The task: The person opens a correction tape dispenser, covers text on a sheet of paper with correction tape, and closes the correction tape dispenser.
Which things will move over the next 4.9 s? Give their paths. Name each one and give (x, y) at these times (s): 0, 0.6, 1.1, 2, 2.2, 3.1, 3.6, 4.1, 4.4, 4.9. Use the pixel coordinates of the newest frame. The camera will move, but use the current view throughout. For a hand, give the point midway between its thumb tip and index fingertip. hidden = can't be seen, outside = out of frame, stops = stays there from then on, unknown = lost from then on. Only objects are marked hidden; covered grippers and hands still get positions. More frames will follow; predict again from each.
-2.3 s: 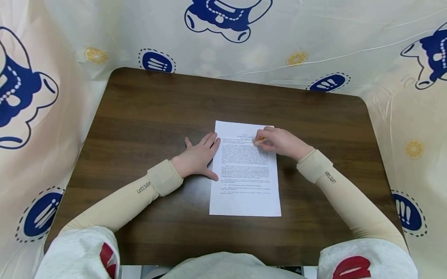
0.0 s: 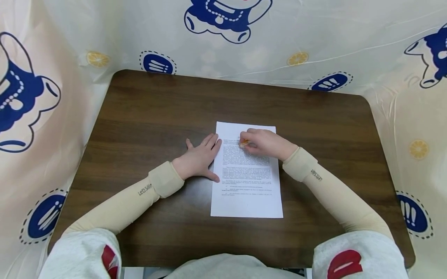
orange correction tape dispenser: (245, 143) (244, 143) (247, 142) (255, 142) (257, 142) (260, 140) (262, 140) (252, 144) (245, 145) (241, 145)
right hand: (236, 147) (237, 145) (239, 146) (248, 146) (249, 147) (251, 143) (252, 143) (243, 147) (236, 148) (232, 149)

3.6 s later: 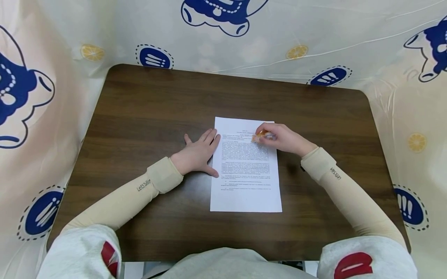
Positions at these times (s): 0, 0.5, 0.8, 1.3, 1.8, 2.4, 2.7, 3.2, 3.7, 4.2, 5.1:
orange correction tape dispenser: (261, 136) (251, 139) (244, 140) (239, 141) (239, 141) (236, 139) (236, 139) (237, 140) (242, 140) (247, 140) (251, 140)
right hand: (251, 138) (242, 142) (234, 144) (231, 145) (231, 145) (230, 141) (230, 142) (230, 142) (235, 142) (240, 143) (243, 143)

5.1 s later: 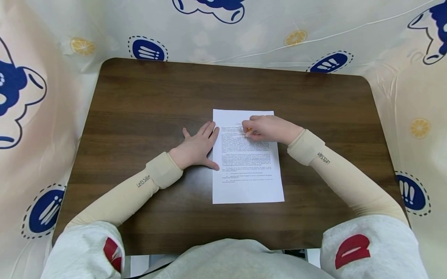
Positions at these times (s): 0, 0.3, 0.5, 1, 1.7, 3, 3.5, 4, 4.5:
orange correction tape dispenser: (249, 133) (246, 131) (246, 132) (250, 132) (253, 133) (261, 132) (265, 132) (268, 132) (270, 133)
right hand: (242, 135) (238, 136) (239, 136) (242, 136) (245, 137) (254, 136) (257, 137) (261, 137) (261, 139)

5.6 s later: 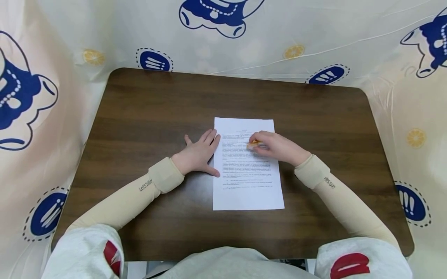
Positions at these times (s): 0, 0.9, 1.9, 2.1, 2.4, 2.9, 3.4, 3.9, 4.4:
orange correction tape dispenser: (254, 144) (246, 146) (244, 147) (244, 147) (244, 147) (247, 146) (252, 146) stops
right hand: (245, 148) (236, 151) (237, 150) (237, 151) (237, 151) (240, 151) (245, 151) stops

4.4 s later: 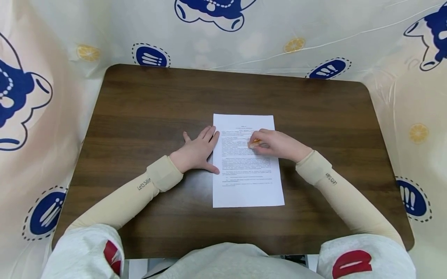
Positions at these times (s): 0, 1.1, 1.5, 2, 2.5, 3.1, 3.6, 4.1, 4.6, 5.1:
orange correction tape dispenser: (255, 143) (261, 141) (258, 139) (258, 135) (249, 139) (239, 144) stops
right hand: (247, 148) (252, 146) (250, 143) (249, 138) (241, 142) (230, 149) stops

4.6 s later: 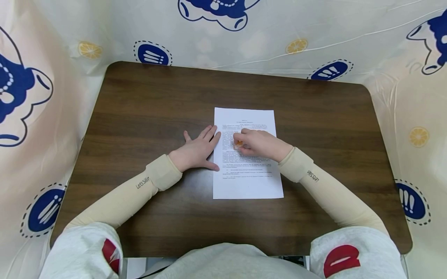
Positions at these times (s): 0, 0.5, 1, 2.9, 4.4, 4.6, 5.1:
orange correction tape dispenser: (239, 144) (240, 144) (245, 144) (262, 144) (271, 144) stops
right hand: (232, 148) (232, 148) (237, 149) (255, 149) (262, 149) stops

